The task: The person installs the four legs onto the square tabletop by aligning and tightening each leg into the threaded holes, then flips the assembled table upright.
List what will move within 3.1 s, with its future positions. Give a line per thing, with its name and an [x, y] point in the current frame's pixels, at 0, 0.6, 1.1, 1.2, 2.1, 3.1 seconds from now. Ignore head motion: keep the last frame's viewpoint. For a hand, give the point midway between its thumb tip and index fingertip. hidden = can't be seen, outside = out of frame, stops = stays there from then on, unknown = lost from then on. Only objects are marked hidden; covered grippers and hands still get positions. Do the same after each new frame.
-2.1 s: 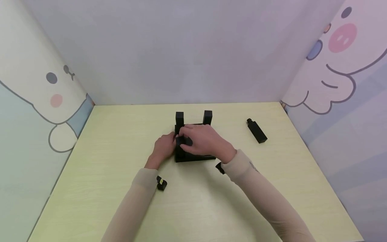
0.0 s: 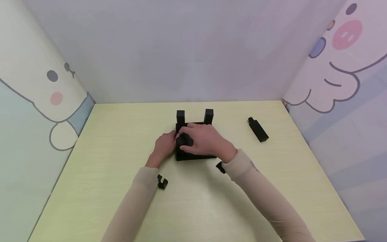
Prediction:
right hand: [180, 142] [181, 143] [180, 143] [179, 142] [177, 142] [197, 135]

